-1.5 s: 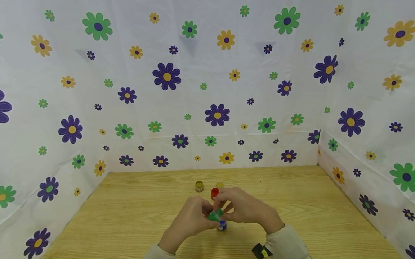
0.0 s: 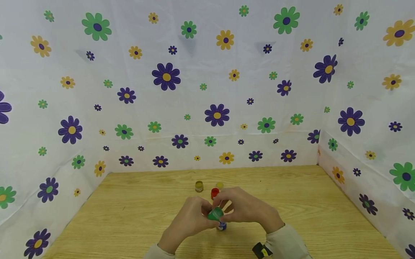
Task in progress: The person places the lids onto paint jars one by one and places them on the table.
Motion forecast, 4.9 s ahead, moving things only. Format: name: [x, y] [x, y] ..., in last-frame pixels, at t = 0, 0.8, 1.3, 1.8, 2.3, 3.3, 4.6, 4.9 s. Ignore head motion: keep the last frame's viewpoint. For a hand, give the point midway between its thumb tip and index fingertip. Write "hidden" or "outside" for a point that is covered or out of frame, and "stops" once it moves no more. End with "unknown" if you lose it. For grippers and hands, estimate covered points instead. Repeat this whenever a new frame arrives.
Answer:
green paint jar: [213, 216] [213, 217] [214, 216] [200, 206] [186, 209] stops
green jar lid: [218, 213] [219, 213] [218, 212] [202, 204] [187, 206] hidden hidden hidden
left hand: [212, 215] [215, 215] [215, 214] [198, 205] [184, 206] [197, 189] [206, 193] [206, 198]
right hand: [209, 211] [210, 210] [210, 209] [214, 195] [216, 197] [223, 194] [228, 190] [223, 189]

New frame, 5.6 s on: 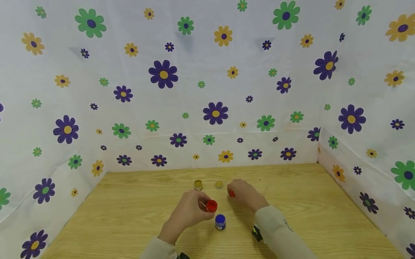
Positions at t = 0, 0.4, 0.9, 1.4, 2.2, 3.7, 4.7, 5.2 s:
red jar lid: [231, 194] [232, 196] [237, 196] [231, 195] [220, 204] [218, 209] stops
left hand: [207, 206] [207, 207] [209, 207] [211, 208] [212, 208] [214, 210] stops
right hand: [221, 192] [222, 192] [226, 196] [219, 195] [210, 202] stops

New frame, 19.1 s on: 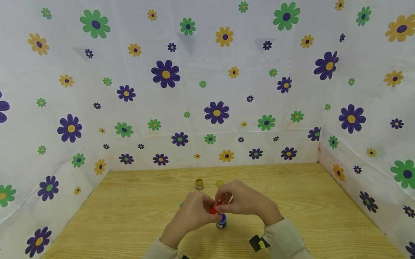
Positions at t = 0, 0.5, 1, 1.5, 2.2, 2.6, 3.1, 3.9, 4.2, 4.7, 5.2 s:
red paint jar: [213, 209] [212, 208] [212, 210] [212, 208] [211, 196] [211, 199] [210, 203] stops
red jar lid: [218, 206] [218, 205] [218, 206] [217, 205] [212, 194] [212, 197] stops
left hand: [214, 208] [213, 207] [213, 209] [212, 208] [207, 195] [206, 198] [205, 201] [193, 178] [194, 182] [194, 181] [196, 185]
right hand: [209, 203] [209, 203] [210, 205] [209, 204] [214, 190] [215, 189] [215, 189] [215, 190] [215, 191] [215, 191] [218, 188]

